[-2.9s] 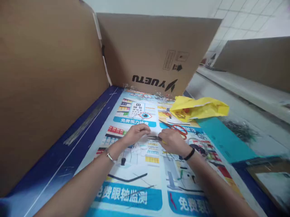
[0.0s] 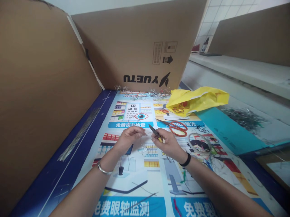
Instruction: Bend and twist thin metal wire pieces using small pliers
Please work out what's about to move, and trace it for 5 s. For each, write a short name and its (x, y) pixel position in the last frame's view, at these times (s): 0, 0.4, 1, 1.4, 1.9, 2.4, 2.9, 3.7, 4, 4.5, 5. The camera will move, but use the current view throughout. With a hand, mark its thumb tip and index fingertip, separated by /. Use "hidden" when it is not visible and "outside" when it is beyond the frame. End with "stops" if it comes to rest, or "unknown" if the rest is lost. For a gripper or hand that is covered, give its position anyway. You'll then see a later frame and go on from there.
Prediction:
small yellow-handled pliers: (157, 134) (157, 135) (157, 134) (157, 134) (157, 134) (160, 132) (163, 130) (162, 131) (161, 131) (161, 131) (158, 131)
thin bent metal wire piece: (147, 139) (148, 138) (146, 145) (145, 144) (145, 144) (146, 142) (148, 141) (149, 141) (148, 141) (150, 139) (149, 142)
left hand: (142, 134)/(143, 134) (143, 136)/(143, 133) (144, 135)/(143, 135) (144, 134)/(142, 135) (144, 134)/(141, 136) (144, 136)/(142, 136) (144, 138)/(143, 139) (142, 136)/(143, 137) (141, 137)/(143, 136) (146, 137)/(145, 129) (146, 135)/(147, 137)
right hand: (154, 139)/(153, 138) (155, 140)/(152, 138) (154, 140)/(153, 139) (153, 140)/(153, 139) (153, 140)/(153, 140) (154, 138)/(157, 138) (155, 135)/(158, 133) (155, 136)/(159, 134) (153, 137)/(157, 135) (153, 136)/(157, 134) (153, 136)/(154, 136)

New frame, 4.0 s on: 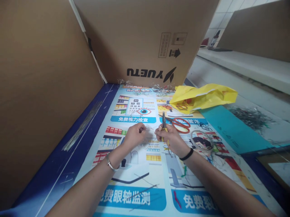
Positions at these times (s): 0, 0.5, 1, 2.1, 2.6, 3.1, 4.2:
small yellow-handled pliers: (164, 127) (165, 127) (161, 127) (157, 132) (157, 133) (156, 131) (159, 129)
thin bent metal wire piece: (151, 136) (153, 134) (152, 137) (145, 135) stops
left hand: (143, 132)/(146, 131) (148, 132)/(148, 124) (149, 130)/(150, 132) (144, 124)/(145, 127) (144, 127)/(146, 127) stops
right hand: (157, 132)/(161, 130) (157, 131)/(161, 130) (156, 131)/(157, 131) (157, 135)/(159, 133) (157, 135)/(159, 133) (161, 133)/(158, 130) (165, 130)/(162, 129)

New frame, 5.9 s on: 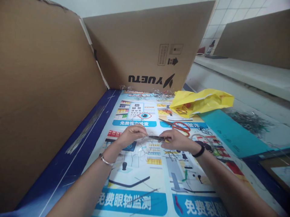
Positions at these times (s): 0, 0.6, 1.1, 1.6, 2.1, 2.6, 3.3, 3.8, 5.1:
small yellow-handled pliers: (162, 139) (161, 146) (160, 142) (160, 147) (159, 147) (162, 134) (159, 134) (160, 134) (161, 130)
thin bent metal wire piece: (145, 144) (142, 154) (144, 150) (141, 155) (141, 156) (143, 139) (143, 138) (143, 140) (151, 140)
left hand: (146, 135)/(147, 136) (148, 144)/(149, 144) (149, 139)/(148, 140) (149, 143)/(148, 142) (149, 145)/(148, 144) (143, 130)/(144, 131) (138, 131)/(137, 133) (125, 150)/(127, 151) (139, 142)/(140, 141)
right hand: (164, 146)/(159, 143) (162, 154)/(158, 152) (162, 144)/(161, 146) (162, 157)/(157, 153) (161, 155)/(157, 153) (162, 138)/(163, 136) (157, 137)/(158, 133) (157, 136)/(158, 133) (156, 134)/(158, 136)

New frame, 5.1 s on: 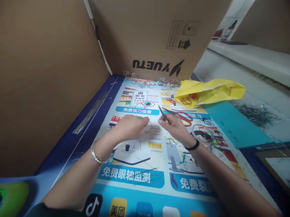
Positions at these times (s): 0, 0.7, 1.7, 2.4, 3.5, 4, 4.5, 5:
small yellow-handled pliers: (165, 118) (163, 119) (162, 121) (160, 121) (160, 123) stops
thin bent metal wire piece: (154, 127) (153, 129) (146, 121) stops
left hand: (143, 127)/(144, 127) (155, 119)/(156, 122) (139, 108)/(139, 113) (143, 111)/(143, 116) (148, 115)/(147, 119) (147, 113)/(145, 117) stops
right hand: (160, 121)/(161, 123) (157, 122)/(158, 124) (159, 124)/(161, 118) (159, 124)/(161, 119) (164, 121)/(160, 119) (163, 122)/(159, 120) (159, 129)/(159, 128) (160, 125)/(159, 123)

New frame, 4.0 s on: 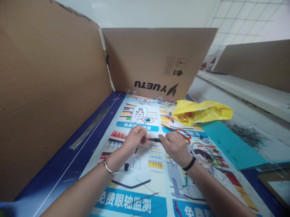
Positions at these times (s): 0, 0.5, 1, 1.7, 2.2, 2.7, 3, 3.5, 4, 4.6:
right hand: (163, 139)/(159, 137) (159, 146)/(160, 146) (161, 142)/(159, 140) (161, 144)/(160, 143) (163, 142)/(162, 140) (161, 141)/(161, 140) (160, 140)/(160, 138) (161, 140)/(158, 137) stops

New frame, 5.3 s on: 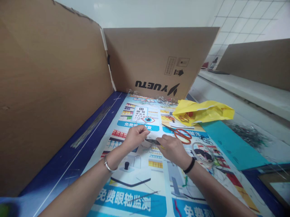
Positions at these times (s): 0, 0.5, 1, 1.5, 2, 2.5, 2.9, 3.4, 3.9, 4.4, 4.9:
small yellow-handled pliers: (157, 143) (158, 145) (161, 141) (163, 134) (167, 130) (164, 136) (164, 139) (161, 141) (161, 143) (161, 143) (162, 140)
thin bent metal wire piece: (146, 140) (147, 141) (146, 140) (154, 142) (148, 140) (148, 141) (151, 142) (151, 143) stops
left hand: (149, 131)/(147, 136) (150, 134)/(149, 139) (145, 127)/(144, 132) (153, 138)/(153, 140) (144, 129)/(143, 127) (145, 133)/(144, 136) (150, 136)/(148, 140) (151, 137)/(149, 140) (151, 137)/(149, 141) (151, 137)/(148, 141) (150, 142)/(150, 142)
right hand: (158, 144)/(158, 143) (156, 147)/(158, 148) (160, 143)/(161, 142) (158, 139)/(158, 140) (163, 133)/(163, 135) (161, 136)/(161, 137) (160, 141)/(160, 140) (160, 142)/(157, 142) (159, 143)/(157, 143) (158, 145)/(158, 145) (159, 141)/(159, 140)

